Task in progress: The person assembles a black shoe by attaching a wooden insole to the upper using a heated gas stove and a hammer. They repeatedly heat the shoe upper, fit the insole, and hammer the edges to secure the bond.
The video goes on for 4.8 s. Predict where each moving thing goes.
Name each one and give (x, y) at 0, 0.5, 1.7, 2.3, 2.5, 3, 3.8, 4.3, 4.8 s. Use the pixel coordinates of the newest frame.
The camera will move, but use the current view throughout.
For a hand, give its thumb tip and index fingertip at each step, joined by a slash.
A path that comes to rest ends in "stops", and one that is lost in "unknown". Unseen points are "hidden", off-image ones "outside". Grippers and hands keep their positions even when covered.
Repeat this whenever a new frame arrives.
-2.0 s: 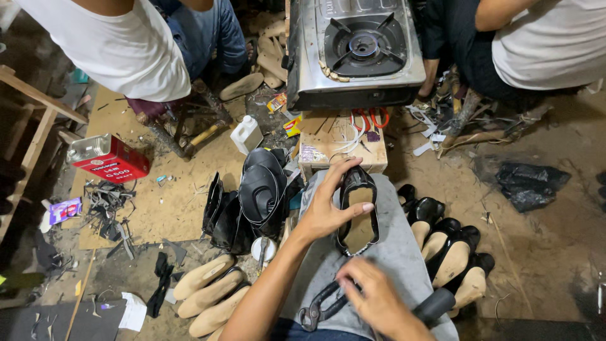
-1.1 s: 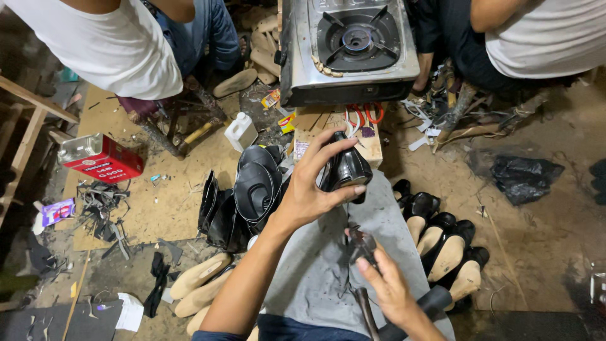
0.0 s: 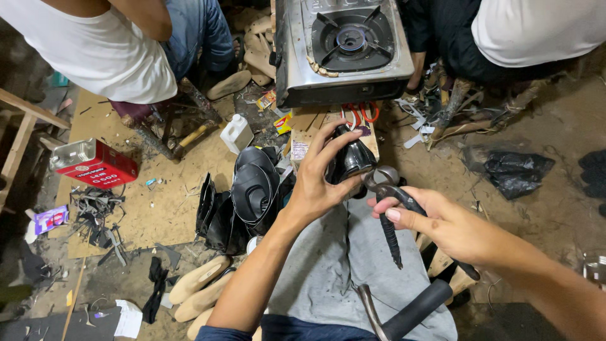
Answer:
black shoe on a wooden last: (349, 159) (360, 163) (339, 154) (360, 217) (357, 217) (348, 218) (346, 223) (346, 223) (345, 216)
black-handled metal pincers: (401, 210) (418, 190) (363, 171) (360, 299) stops
left hand: (363, 179)/(357, 133) (372, 177)/(370, 133) (345, 148)/(347, 108) (367, 213)/(357, 172) (351, 202)/(345, 186) (358, 204)/(358, 167) (354, 218)/(348, 176) (357, 240)/(348, 177) (354, 216)/(341, 167)
right hand: (391, 213)/(378, 212) (396, 187)/(410, 201) (353, 177)/(352, 179) (361, 194)/(362, 165) (358, 195)/(359, 171) (360, 198)/(363, 168) (364, 221)/(361, 213) (363, 217)/(367, 229) (358, 229)/(381, 243)

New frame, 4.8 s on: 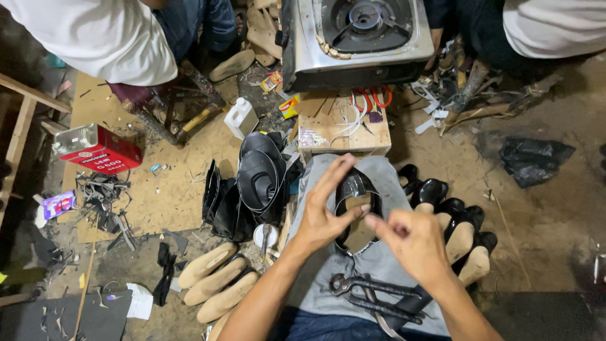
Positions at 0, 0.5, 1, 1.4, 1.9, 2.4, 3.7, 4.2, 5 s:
black shoe on a wooden last: (357, 210) (354, 205) (341, 160) (353, 141) (348, 139) (353, 150) (368, 184) (363, 184) (355, 184)
black-handled metal pincers: (372, 295) (359, 289) (394, 228) (381, 183) (369, 194) (360, 306) (360, 273) (384, 216) (376, 223)
left hand: (366, 210)/(353, 158) (359, 219)/(341, 176) (345, 175)/(341, 131) (360, 160)/(362, 112) (356, 143)/(347, 95) (347, 161)/(355, 117) (365, 186)/(363, 162) (343, 194)/(357, 171) (323, 205)/(330, 185)
right hand: (369, 223)/(394, 237) (347, 299)/(350, 277) (399, 210)/(385, 219) (376, 200)/(364, 185) (360, 203)/(356, 198) (364, 159)/(375, 122) (358, 270)/(363, 268) (374, 220)/(364, 212) (367, 222)/(365, 218)

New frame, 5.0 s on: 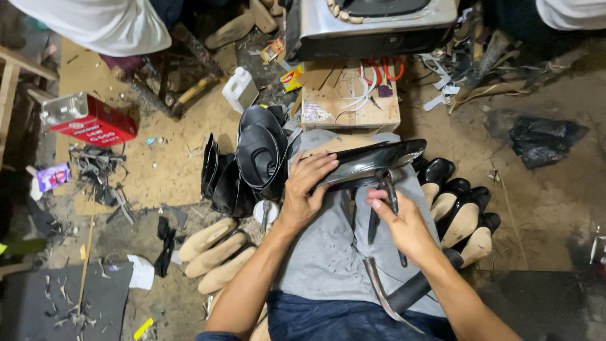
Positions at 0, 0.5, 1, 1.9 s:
black-handled metal pincers: (383, 204) (359, 201) (370, 193) (395, 171)
left hand: (327, 183)/(335, 162) (332, 186)/(341, 164) (353, 169)/(350, 143) (360, 163)/(365, 130)
right hand: (372, 201)/(370, 197) (354, 208)/(363, 205) (379, 211)/(377, 201) (402, 195)/(400, 179)

